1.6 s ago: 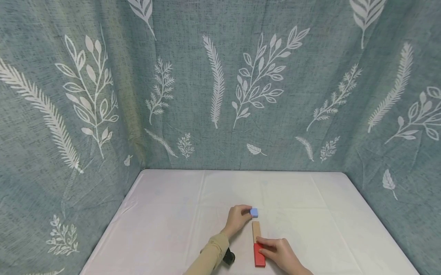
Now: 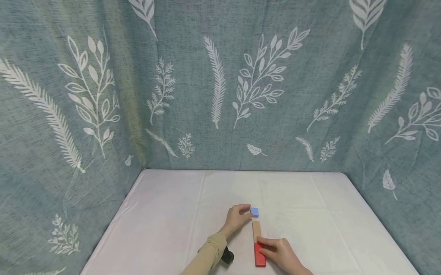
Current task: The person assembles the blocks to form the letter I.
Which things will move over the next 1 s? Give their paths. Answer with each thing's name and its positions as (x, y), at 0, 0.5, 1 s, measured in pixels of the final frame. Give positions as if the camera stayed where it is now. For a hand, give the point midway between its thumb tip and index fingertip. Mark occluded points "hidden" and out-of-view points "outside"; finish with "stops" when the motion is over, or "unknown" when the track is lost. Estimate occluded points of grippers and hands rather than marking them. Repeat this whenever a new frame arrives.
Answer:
left hand: (242, 209) (239, 203) (234, 198)

